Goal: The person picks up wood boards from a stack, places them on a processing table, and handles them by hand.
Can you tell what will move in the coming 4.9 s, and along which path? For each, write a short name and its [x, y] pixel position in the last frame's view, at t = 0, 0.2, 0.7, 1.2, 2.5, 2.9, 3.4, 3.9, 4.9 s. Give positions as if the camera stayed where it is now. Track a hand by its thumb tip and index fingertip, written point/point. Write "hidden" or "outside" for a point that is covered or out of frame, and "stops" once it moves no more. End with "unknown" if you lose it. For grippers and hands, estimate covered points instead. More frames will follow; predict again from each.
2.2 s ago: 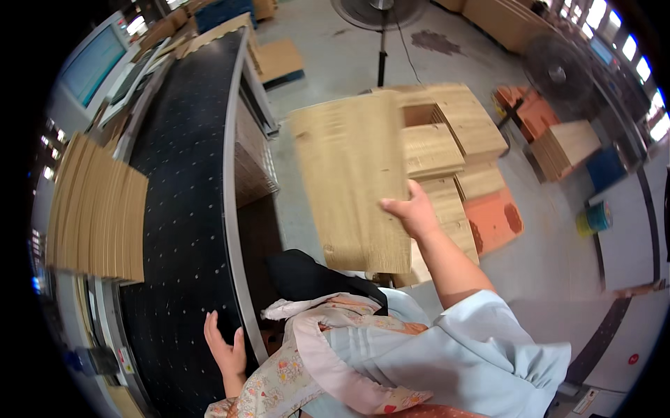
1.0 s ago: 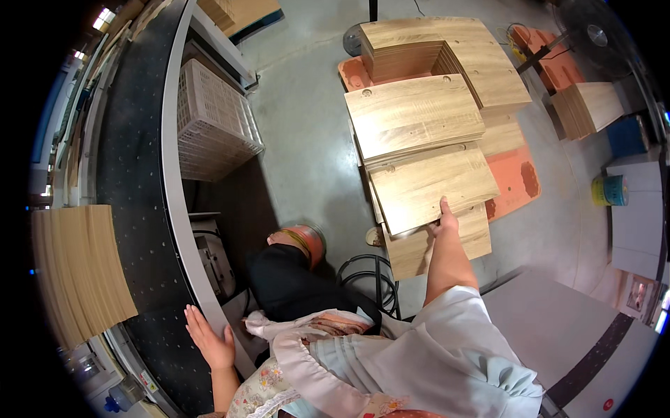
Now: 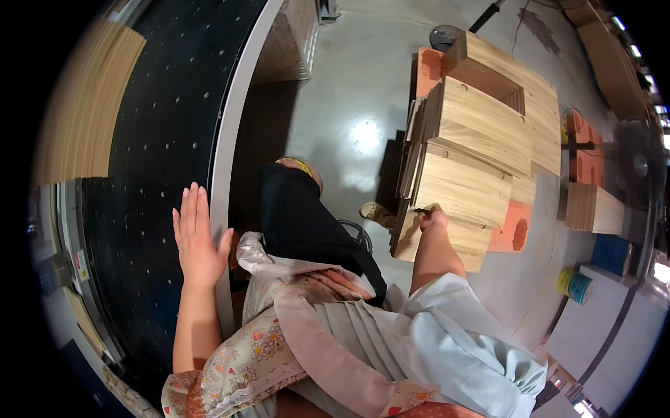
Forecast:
wood board with drilled holes: [464, 186] [462, 186] [457, 181] [452, 180] [441, 193] stops
left hand: [220, 231]/[201, 189] [217, 235]/[198, 193] [219, 235]/[199, 192] [221, 235]/[201, 191] [223, 235]/[198, 200] [195, 300]/[182, 277] [171, 295]/[174, 270] [165, 287]/[169, 265] [155, 300]/[161, 272]
right hand: [434, 202]/[431, 206] [432, 200]/[428, 204] [424, 195]/[419, 198] [392, 199]/[393, 189] [353, 173]/[352, 158] [178, 113]/[162, 102] unknown

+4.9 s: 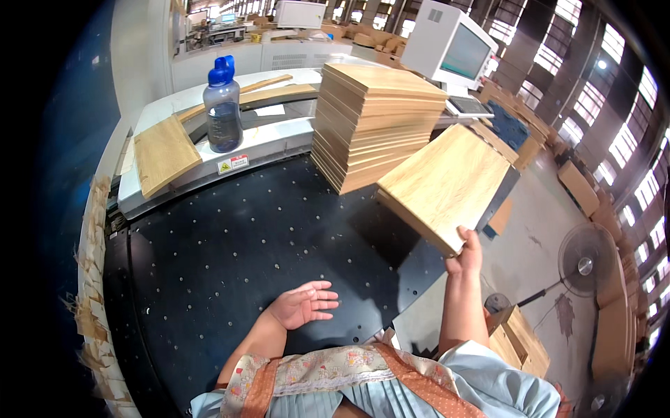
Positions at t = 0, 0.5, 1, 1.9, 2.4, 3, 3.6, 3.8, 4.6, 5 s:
light oak wood board: [447, 182] [413, 217] [405, 217] [412, 261] [366, 234] [285, 234] [247, 245] [242, 250] [223, 213] [202, 264]
left hand: [312, 291]/[330, 286] [308, 289]/[327, 284] [303, 288]/[322, 283] [296, 289]/[311, 279] [315, 297]/[313, 269] [256, 305]/[239, 273] [211, 296]/[203, 271] [203, 298]/[195, 273] [210, 296]/[180, 263] [231, 300]/[224, 273]
right hand: [462, 228]/[457, 214] [417, 250]/[410, 248] [383, 271]/[395, 246] [424, 303]/[417, 282] [395, 310]/[385, 281] [347, 309]/[330, 281] [320, 271]/[297, 259] [314, 252]/[287, 257] [297, 291]/[282, 261] [288, 301]/[260, 289]

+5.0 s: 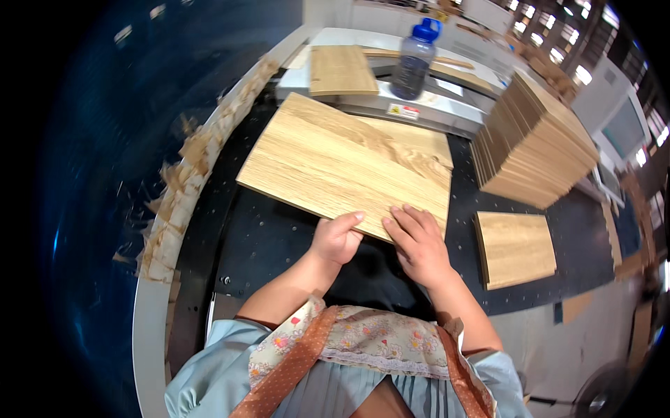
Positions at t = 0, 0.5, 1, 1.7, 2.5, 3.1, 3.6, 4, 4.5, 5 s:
light oak wood board: [351, 169] [308, 160] [322, 146] [319, 160] [397, 153] [394, 144] [379, 148] [344, 145] [338, 134] [306, 119]
wood board with drilled holes: [414, 139] [414, 139] [396, 142] [438, 227] [398, 261] [392, 259] [386, 254] stops
left hand: [359, 212]/[363, 189] [351, 216]/[355, 194] [329, 209]/[337, 192] [344, 225]/[346, 197] [337, 207]/[353, 181] [326, 202]/[341, 170] [331, 174]/[341, 163] [318, 154]/[322, 153] [368, 182]/[360, 155] [345, 156]/[336, 136]
right hand: [402, 244]/[389, 218] [446, 224]/[449, 191] [426, 173]/[433, 161] [434, 273]/[441, 253] [426, 313]/[433, 293] [426, 312]/[428, 298] [426, 312]/[428, 298] [427, 313]/[429, 298] [428, 316]/[430, 302] [431, 321]/[432, 311]

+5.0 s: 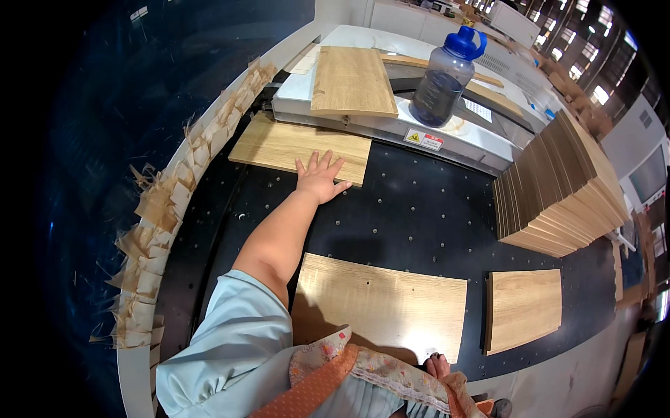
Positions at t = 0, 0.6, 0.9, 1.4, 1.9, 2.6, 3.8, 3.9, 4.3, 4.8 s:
light oak wood board: [301, 146] [302, 148] [310, 151] [322, 162] hidden hidden hidden hidden hidden hidden
light oak wood board: [526, 308] [526, 308] [526, 308] [526, 308] [535, 316] [522, 328] [558, 297] [559, 298] [556, 301] [549, 297]
left hand: [349, 184]/[341, 157] [347, 182]/[339, 157] [344, 182]/[336, 158] [390, 284]/[394, 254] [379, 272]/[385, 246] [378, 262]/[385, 241] [386, 276]/[390, 252] stops
right hand: [424, 369]/[426, 360] [421, 367]/[423, 359] [415, 370]/[422, 358] [472, 352]/[491, 342] [503, 358]/[516, 350] [504, 358]/[509, 348] [507, 365]/[526, 335] [502, 368]/[522, 337] [496, 374]/[516, 344] [491, 371]/[508, 345]

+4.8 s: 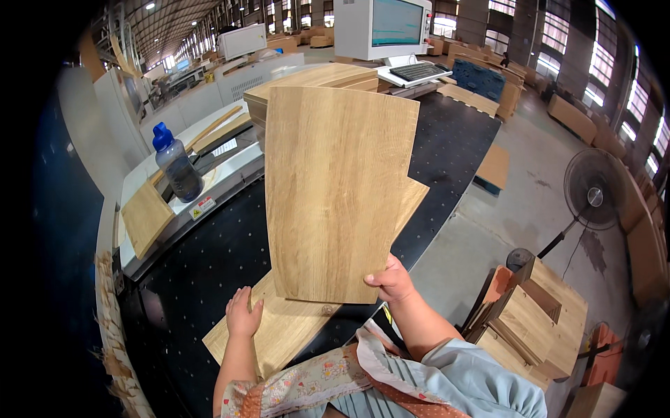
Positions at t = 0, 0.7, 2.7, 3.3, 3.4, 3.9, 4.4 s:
light oak wood board: [337, 195] [282, 206] [229, 299] [232, 297] stops
right hand: [369, 279]/[358, 251] [330, 282]/[317, 252] [281, 348]/[266, 326] [277, 343]/[268, 321] [280, 343]/[272, 320] [278, 340]/[279, 324] [279, 341]/[278, 322]

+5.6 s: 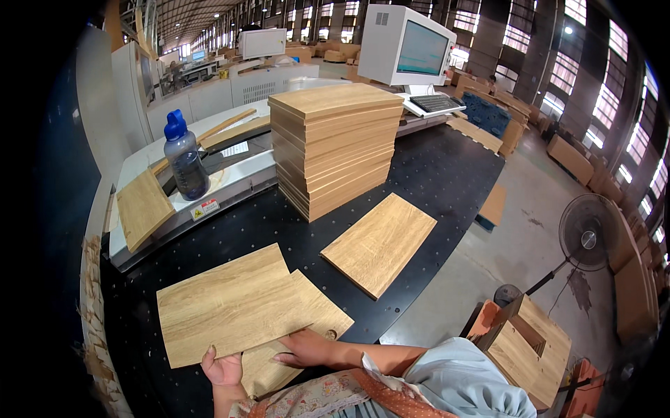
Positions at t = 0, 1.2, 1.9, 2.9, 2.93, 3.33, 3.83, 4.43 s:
light oak wood board: [232, 305] [226, 309] [228, 308] [230, 306] [230, 305] [228, 310] [225, 310] [205, 318]
left hand: [211, 348]/[211, 325] [221, 343]/[226, 324] [216, 345]/[218, 323] [212, 347]/[210, 323] [212, 346]/[209, 323] [215, 346]/[215, 323] [215, 343]/[216, 322] [195, 363]/[195, 339]
right hand: [278, 359]/[271, 333] [286, 353]/[280, 328] [283, 353]/[277, 330] [280, 355]/[271, 329] [280, 355]/[271, 329] [291, 372]/[267, 343] [301, 379]/[264, 360] [268, 279]/[260, 261]

